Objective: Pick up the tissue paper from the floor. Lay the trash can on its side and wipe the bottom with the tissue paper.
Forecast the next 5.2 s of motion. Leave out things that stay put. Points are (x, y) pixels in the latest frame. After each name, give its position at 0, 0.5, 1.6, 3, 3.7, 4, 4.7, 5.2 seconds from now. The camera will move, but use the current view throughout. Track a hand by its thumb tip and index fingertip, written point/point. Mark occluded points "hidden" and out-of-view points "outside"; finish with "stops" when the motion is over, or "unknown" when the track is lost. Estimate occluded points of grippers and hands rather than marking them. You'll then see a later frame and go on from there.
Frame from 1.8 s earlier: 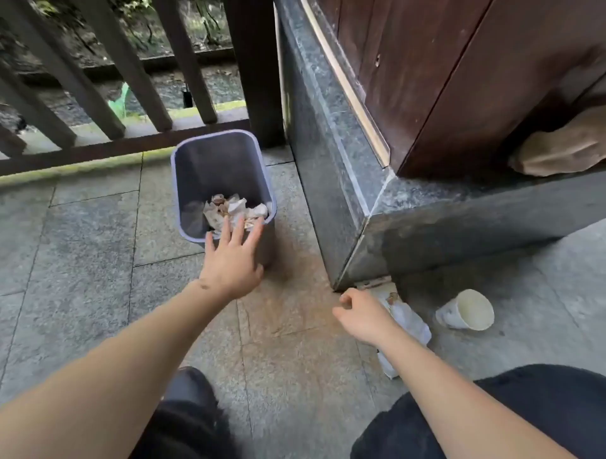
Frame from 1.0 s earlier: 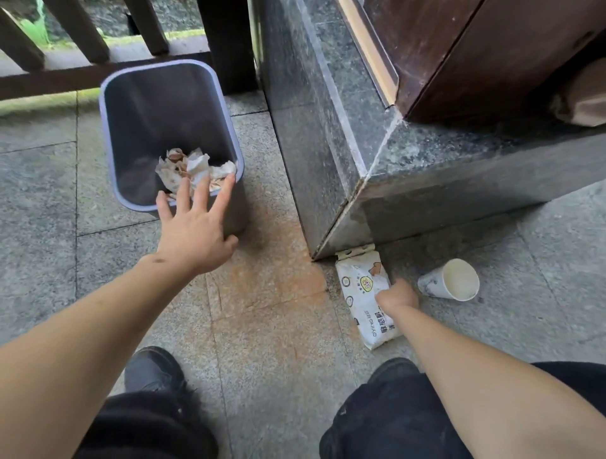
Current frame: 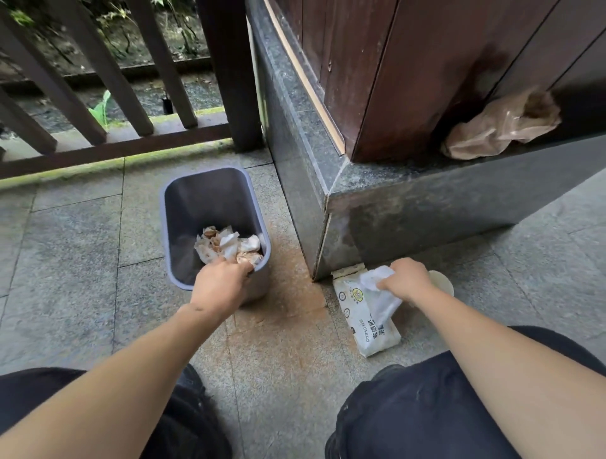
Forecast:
gray-purple plastic trash can: (215, 230) (215, 254) (212, 324) (240, 394) (221, 341) (221, 344) (222, 353) (221, 346)
crumpled white tissue: (377, 280) (404, 288) (328, 289) (316, 324) (261, 276) (232, 273) (198, 296) (267, 316)
flat white tissue sheet: (383, 305) (347, 310) stops
left hand: (244, 275)/(247, 276) (247, 298)/(249, 297) (223, 311)/(221, 319) (222, 342)/(206, 379) (207, 318)/(199, 292) unknown
right hand: (376, 283)/(393, 284) (393, 272)/(413, 261) (325, 272)/(328, 265) (305, 274)/(301, 295) (252, 276)/(269, 249) (228, 277)/(234, 249) (206, 292)/(197, 280) (271, 288)/(264, 288)

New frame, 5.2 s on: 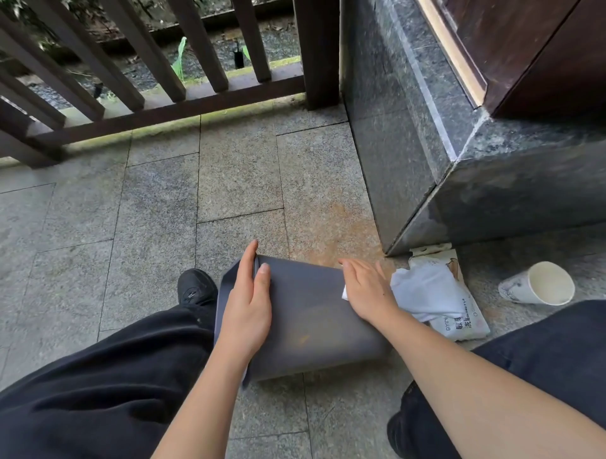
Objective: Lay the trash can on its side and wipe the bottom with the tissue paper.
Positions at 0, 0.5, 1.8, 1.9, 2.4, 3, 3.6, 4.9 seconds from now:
gray-purple plastic trash can: (301, 319) (302, 317) (301, 318) (301, 318) (303, 322) (307, 322) (301, 351) (310, 359)
crumpled white tissue: (346, 293) (345, 296) (365, 296) (355, 291) (289, 259) (403, 270) (393, 301) (299, 312)
left hand: (264, 266)/(256, 240) (261, 264)/(252, 239) (261, 265)/(249, 240) (265, 263)/(253, 238) (277, 264)/(266, 239) (268, 266)/(257, 242) (286, 323)/(254, 284) (293, 311)/(274, 270)
right hand: (349, 263)/(339, 261) (354, 269)/(343, 281) (381, 280)/(378, 281) (373, 274)/(365, 278) (298, 260)/(286, 243) (417, 265)/(400, 265) (395, 290)/(381, 282) (305, 324)/(298, 284)

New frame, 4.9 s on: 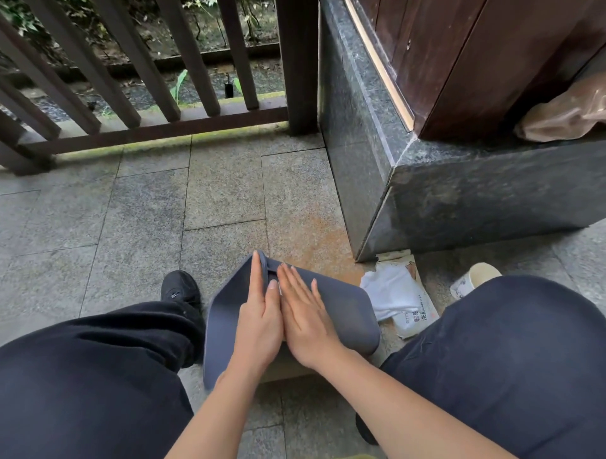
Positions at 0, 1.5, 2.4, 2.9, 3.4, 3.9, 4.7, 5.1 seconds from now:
gray-purple plastic trash can: (287, 320) (279, 315) (282, 312) (287, 310) (285, 312) (282, 310) (278, 337) (276, 361)
crumpled white tissue: (278, 287) (334, 323) (292, 293) (263, 272) (259, 268) hidden hidden (335, 311)
left hand: (274, 281)/(260, 248) (245, 277)/(241, 252) (258, 265)/(256, 249) (254, 271)/(248, 250) (264, 274)/(254, 248) (260, 267)/(249, 247) (224, 290)/(209, 268) (212, 308)/(199, 285)
right hand: (283, 294)/(278, 266) (340, 291)/(341, 274) (275, 279)/(266, 254) (264, 279)/(270, 251) (252, 270)/(264, 251) (246, 278)/(257, 257) (371, 324)/(367, 324) (340, 313)/(337, 299)

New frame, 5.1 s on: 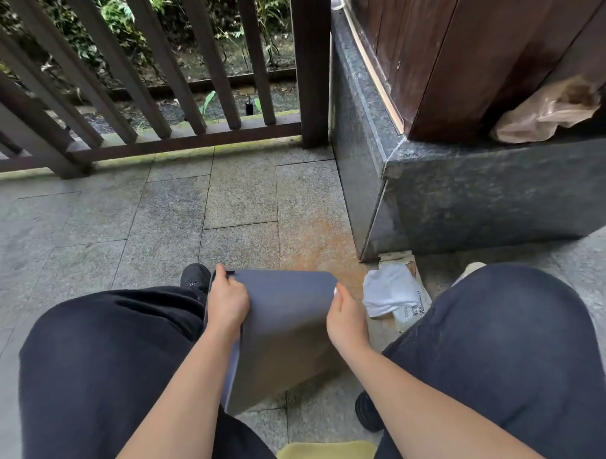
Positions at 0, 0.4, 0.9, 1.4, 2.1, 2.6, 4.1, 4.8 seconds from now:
gray-purple plastic trash can: (281, 333) (277, 327) (265, 335) (281, 301) (283, 295) (282, 303) (281, 290) (273, 330)
crumpled white tissue: (335, 292) (309, 292) (301, 278) hidden hidden hidden (354, 283) (332, 312)
left hand: (228, 281)/(218, 263) (262, 270)/(240, 250) (245, 264)/(227, 254) (294, 262)/(281, 238) (271, 254)/(261, 234) (274, 273)/(262, 249) (313, 262)/(315, 237) (257, 286)/(265, 271)
right hand: (339, 292)/(338, 283) (313, 292)/(308, 279) (306, 278)/(300, 267) (298, 268)/(292, 248) (334, 272)/(336, 267) (279, 265)/(263, 260) (356, 280)/(354, 279) (341, 307)/(332, 306)

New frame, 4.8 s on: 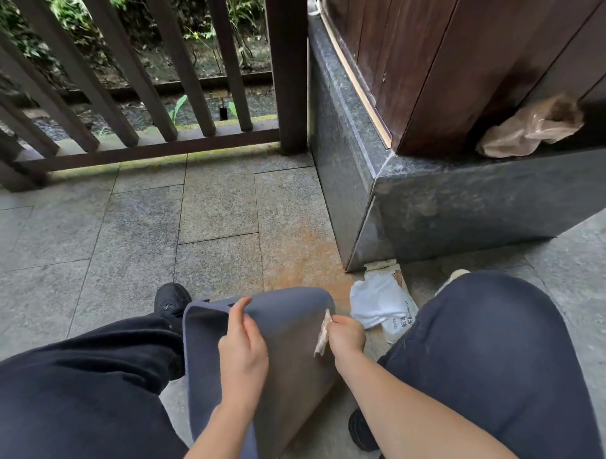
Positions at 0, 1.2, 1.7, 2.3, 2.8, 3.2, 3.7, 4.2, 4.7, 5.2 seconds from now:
gray-purple plastic trash can: (263, 364) (274, 318) (271, 344) (262, 326) (267, 326) (268, 348) (269, 343) (273, 340) (276, 353) (273, 354)
crumpled white tissue: (323, 333) (332, 314) (328, 320) (331, 316) (315, 298) (270, 298) (264, 289) (315, 316) (281, 299) (304, 328)
left hand: (244, 315)/(251, 298) (270, 289)/(254, 262) (257, 302)/(249, 271) (258, 291)/(256, 264) (266, 284)/(262, 257) (265, 294)/(250, 270) (261, 291)/(252, 269) (254, 297)/(246, 273) (258, 298)/(247, 273) unknown
right hand: (331, 327)/(323, 327) (340, 302)/(336, 299) (338, 312)/(332, 307) (335, 321)/(332, 310) (308, 310)/(313, 297) (277, 304)/(274, 287) (268, 301)/(267, 280) (320, 306)/(321, 297) (283, 303)/(282, 290) (313, 323)/(312, 309)

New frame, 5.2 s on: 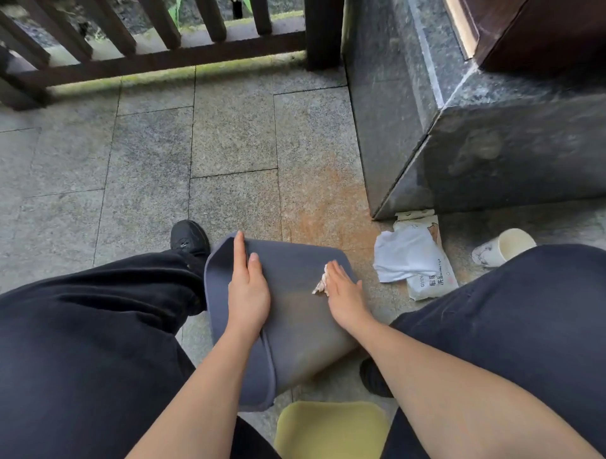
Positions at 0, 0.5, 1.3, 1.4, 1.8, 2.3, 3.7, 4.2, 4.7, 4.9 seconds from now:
gray-purple plastic trash can: (286, 317) (283, 316) (280, 305) (278, 305) (279, 305) (281, 305) (296, 303) (302, 293) (306, 295) (307, 300)
crumpled white tissue: (322, 282) (303, 285) (265, 291) (301, 276) (333, 271) (300, 269) (280, 255) (271, 260) (282, 261) (285, 258)
right hand: (333, 279)/(332, 262) (267, 289)/(253, 257) (274, 278)/(259, 259) (314, 274)/(301, 263) (344, 276)/(336, 283) (310, 269)/(298, 263) (286, 265)/(274, 246) (279, 263)/(285, 232) (287, 261)/(290, 242) (292, 257)/(286, 240)

